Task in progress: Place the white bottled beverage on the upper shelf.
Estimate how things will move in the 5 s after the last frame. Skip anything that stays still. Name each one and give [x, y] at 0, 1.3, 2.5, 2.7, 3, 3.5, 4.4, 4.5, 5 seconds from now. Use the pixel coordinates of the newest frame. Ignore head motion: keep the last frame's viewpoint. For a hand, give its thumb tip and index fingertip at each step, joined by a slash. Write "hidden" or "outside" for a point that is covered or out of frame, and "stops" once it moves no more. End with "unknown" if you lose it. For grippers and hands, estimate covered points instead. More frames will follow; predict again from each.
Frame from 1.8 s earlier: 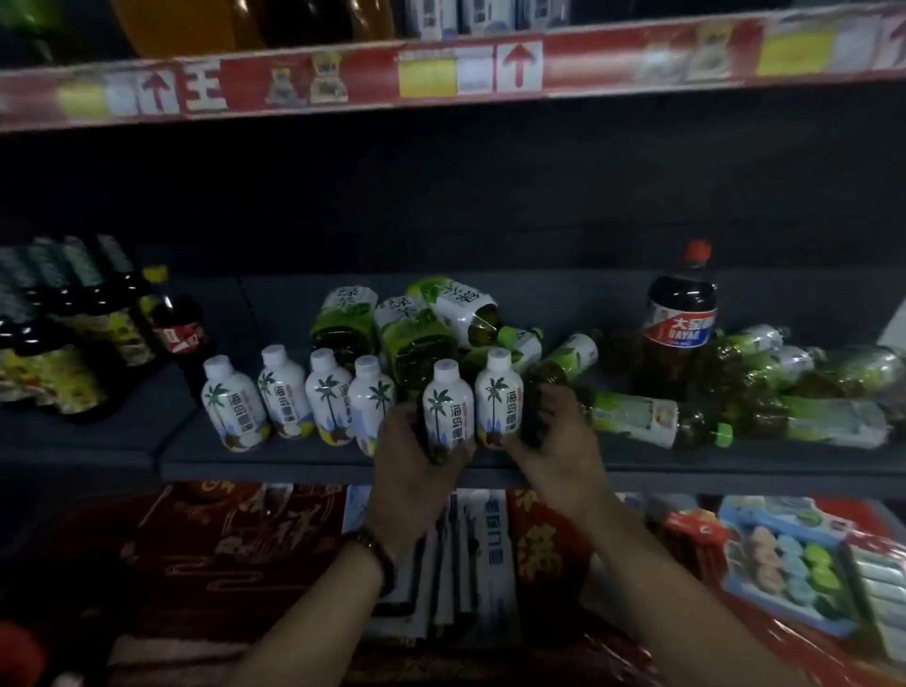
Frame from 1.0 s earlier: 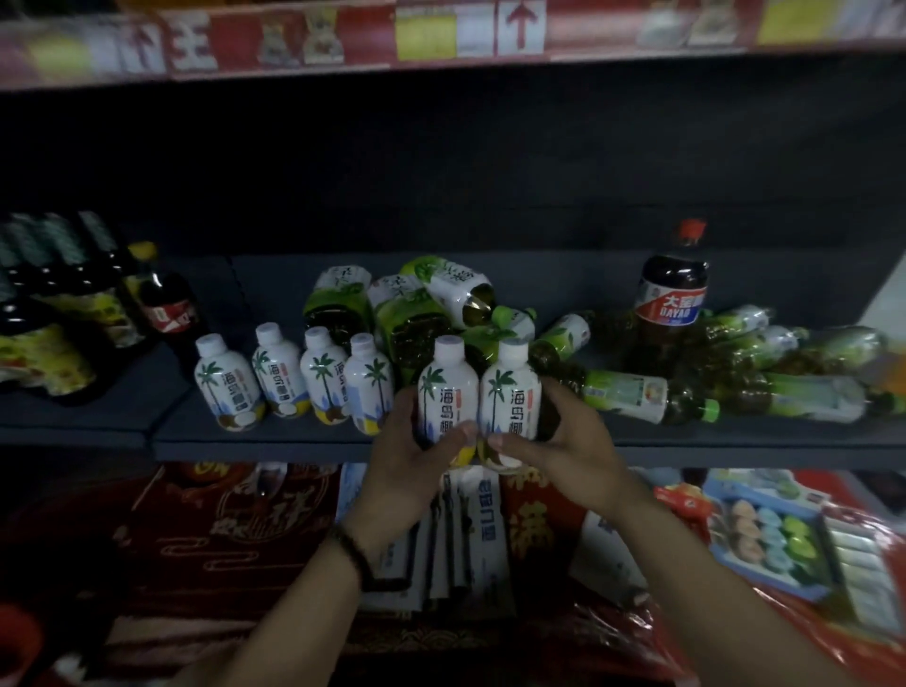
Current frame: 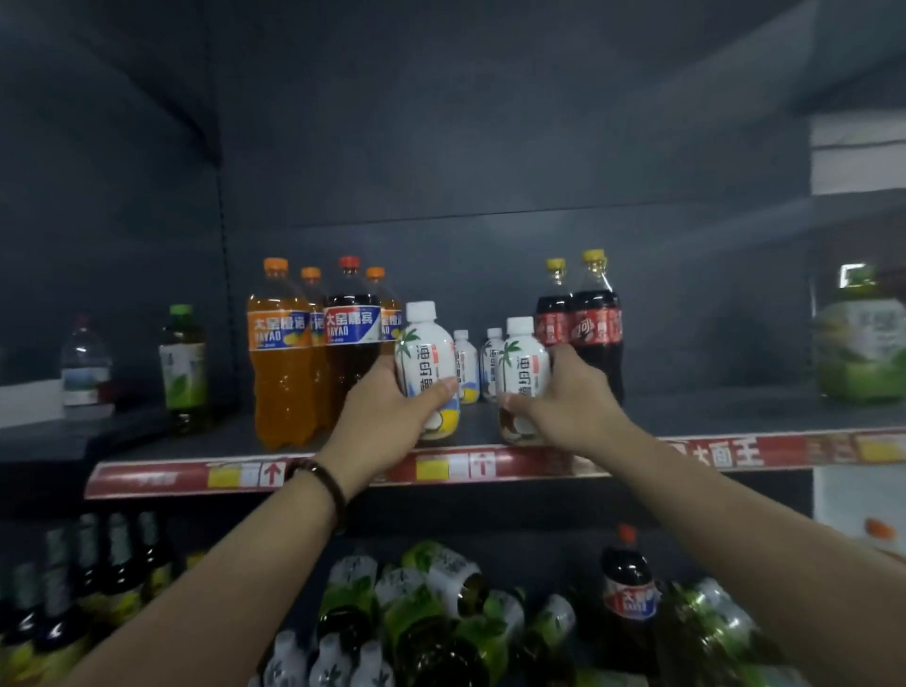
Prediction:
small white coconut drink bottle: [426, 371] [464, 371] stops
small white coconut drink bottle: [522, 378] [500, 367] stops
small white coconut drink bottle: [330, 666] [330, 666] [330, 666] [330, 666] outside outside outside outside [360, 562]
small white coconut drink bottle: [372, 670] [372, 670] [372, 670] [372, 670] outside outside outside outside [439, 582]
left hand: [453, 377]/[432, 363] [475, 388]/[444, 367] outside outside outside outside outside outside [385, 605]/[364, 538]
right hand: [500, 402]/[536, 372] [485, 402]/[498, 370] outside outside outside outside outside outside [423, 647]/[441, 563]

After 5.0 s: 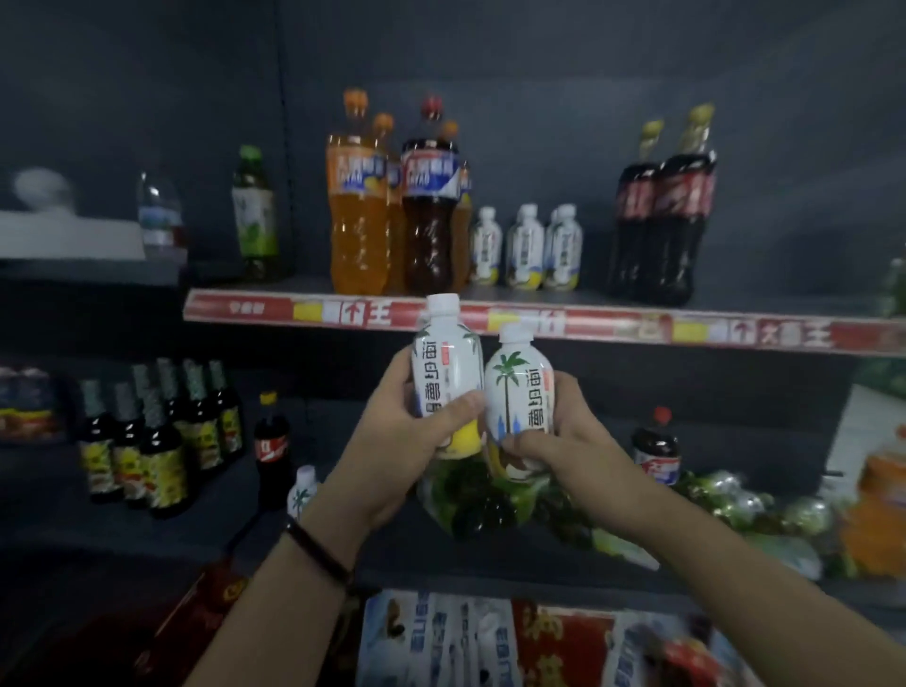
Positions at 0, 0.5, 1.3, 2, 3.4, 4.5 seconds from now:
small white coconut drink bottle: [447, 377] [492, 230] [500, 242] [489, 241] hidden hidden
small white coconut drink bottle: [518, 399] [558, 231] [542, 248] [541, 250] [485, 243] hidden
left hand: [479, 402]/[455, 354] [517, 247]/[481, 210] [499, 269]/[486, 229] [509, 278]/[489, 242] [447, 265]/[454, 259] [326, 533]/[303, 501]
right hand: [504, 443]/[521, 385] [540, 259]/[571, 225] [526, 274]/[560, 249] [526, 275]/[558, 252] [474, 273]/[502, 265] [330, 522]/[361, 494]

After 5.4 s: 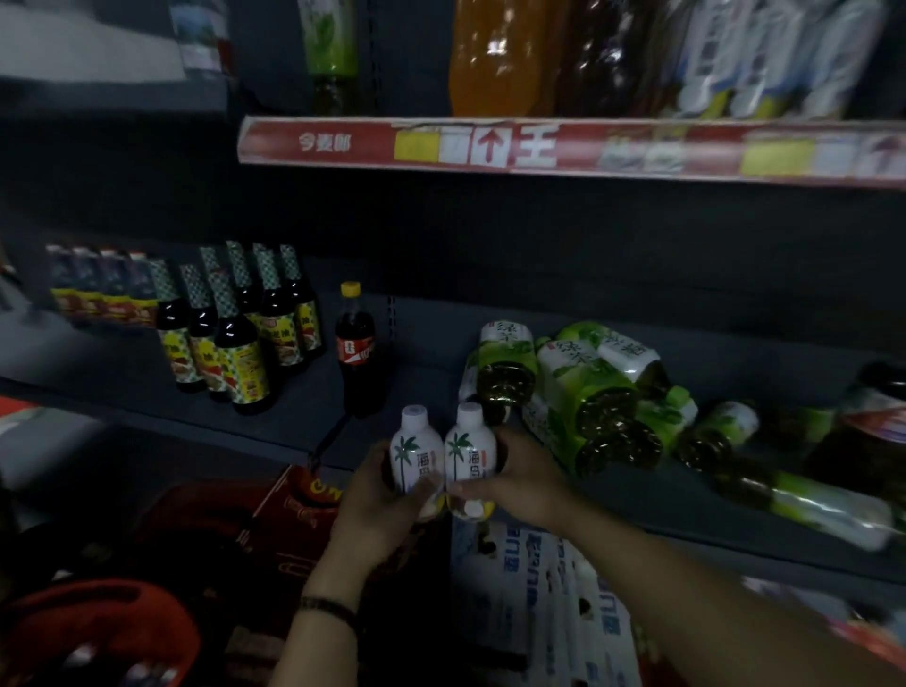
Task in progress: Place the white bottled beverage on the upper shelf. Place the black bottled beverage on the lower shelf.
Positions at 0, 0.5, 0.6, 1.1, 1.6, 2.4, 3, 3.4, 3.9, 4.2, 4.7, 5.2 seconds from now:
small white coconut drink bottle: [416, 460] [648, 359] [709, 266] outside [796, 18] [783, 34] [787, 18] stops
small white coconut drink bottle: [470, 459] [757, 367] [840, 276] outside outside [856, 34] [866, 16] stops
yellow-capped cola bottle: outside outside outside outside outside outside outside outside outside outside [468, 403] [405, 371]
yellow-capped cola bottle: outside outside outside outside outside outside outside outside outside outside [355, 396] [333, 382]
left hand: [431, 478]/[420, 454] [684, 434]/[659, 335] [769, 342]/[737, 233] outside [811, 65]/outside [806, 74]/[743, 80] outside outside outside [853, 170]/[793, 57] [380, 422]/[340, 376] [349, 408]/[320, 373]
right hand: [451, 491]/[461, 444] [745, 419]/[750, 333] [846, 337]/[866, 240] outside [899, 40]/outside [848, 67]/outside outside outside outside outside [429, 448]/[476, 379] [383, 405]/[416, 368]

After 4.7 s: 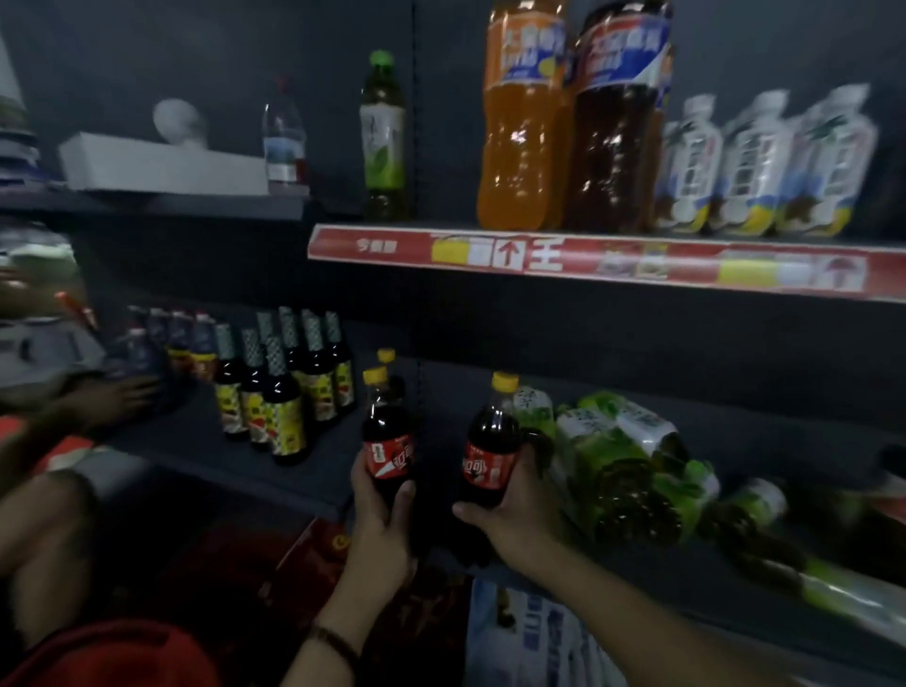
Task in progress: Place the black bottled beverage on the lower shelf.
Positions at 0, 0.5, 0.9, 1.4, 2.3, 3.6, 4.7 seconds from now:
yellow-capped cola bottle: [488, 467] [431, 432] [431, 428] [418, 415] [420, 402] stops
yellow-capped cola bottle: [386, 456] [368, 442] [372, 438] [366, 436] [381, 427] [373, 420] [373, 420]
left hand: [407, 481]/[374, 437] [378, 465]/[354, 431] [382, 481]/[351, 451] [377, 482]/[354, 457] [382, 479]/[367, 450] [501, 487]/[508, 495] outside
right hand: [451, 509]/[496, 445] [409, 464]/[441, 429] [414, 462]/[439, 430] [406, 446]/[430, 422] [377, 456]/[391, 446] [556, 437]/[558, 442] outside

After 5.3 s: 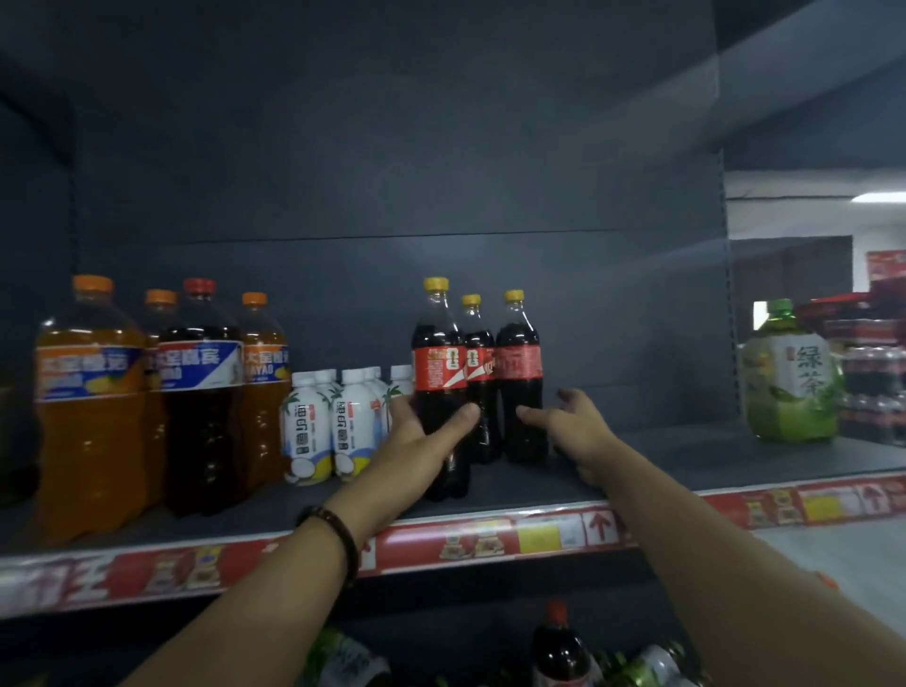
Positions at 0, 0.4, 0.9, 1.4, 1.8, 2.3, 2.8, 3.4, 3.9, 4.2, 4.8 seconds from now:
yellow-capped cola bottle: [440, 387] [414, 390] [87, 503] outside outside outside outside outside outside stops
yellow-capped cola bottle: [520, 375] [514, 381] [362, 446] outside outside outside outside outside outside outside outside
left hand: [469, 400]/[432, 390] [442, 424]/[421, 397] [94, 586]/[100, 515] outside outside outside outside outside outside outside outside
right hand: [516, 412]/[557, 392] [491, 428]/[501, 411] [328, 513]/[369, 450] outside outside outside outside outside outside outside outside

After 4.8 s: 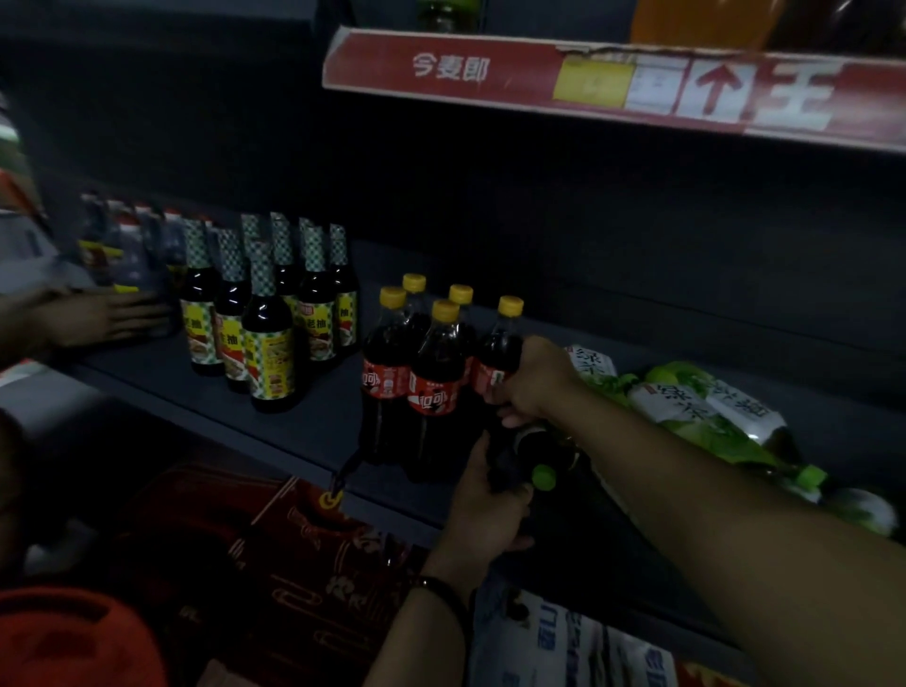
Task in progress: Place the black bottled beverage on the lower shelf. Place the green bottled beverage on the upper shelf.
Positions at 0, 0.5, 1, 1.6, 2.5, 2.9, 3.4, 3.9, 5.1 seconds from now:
yellow-capped cola bottle: [497, 375] [501, 378] [500, 376] [535, 375] stops
yellow-capped cola bottle: outside outside outside outside outside outside hidden [632, 428] [495, 406]
left hand: [530, 479]/[492, 425] [529, 476]/[495, 415] [518, 482]/[490, 417] outside outside outside outside [556, 526]/[535, 486] [520, 498]/[492, 462]
right hand: [490, 402]/[497, 384] [507, 386]/[507, 338] [500, 386]/[514, 358] outside outside outside unknown

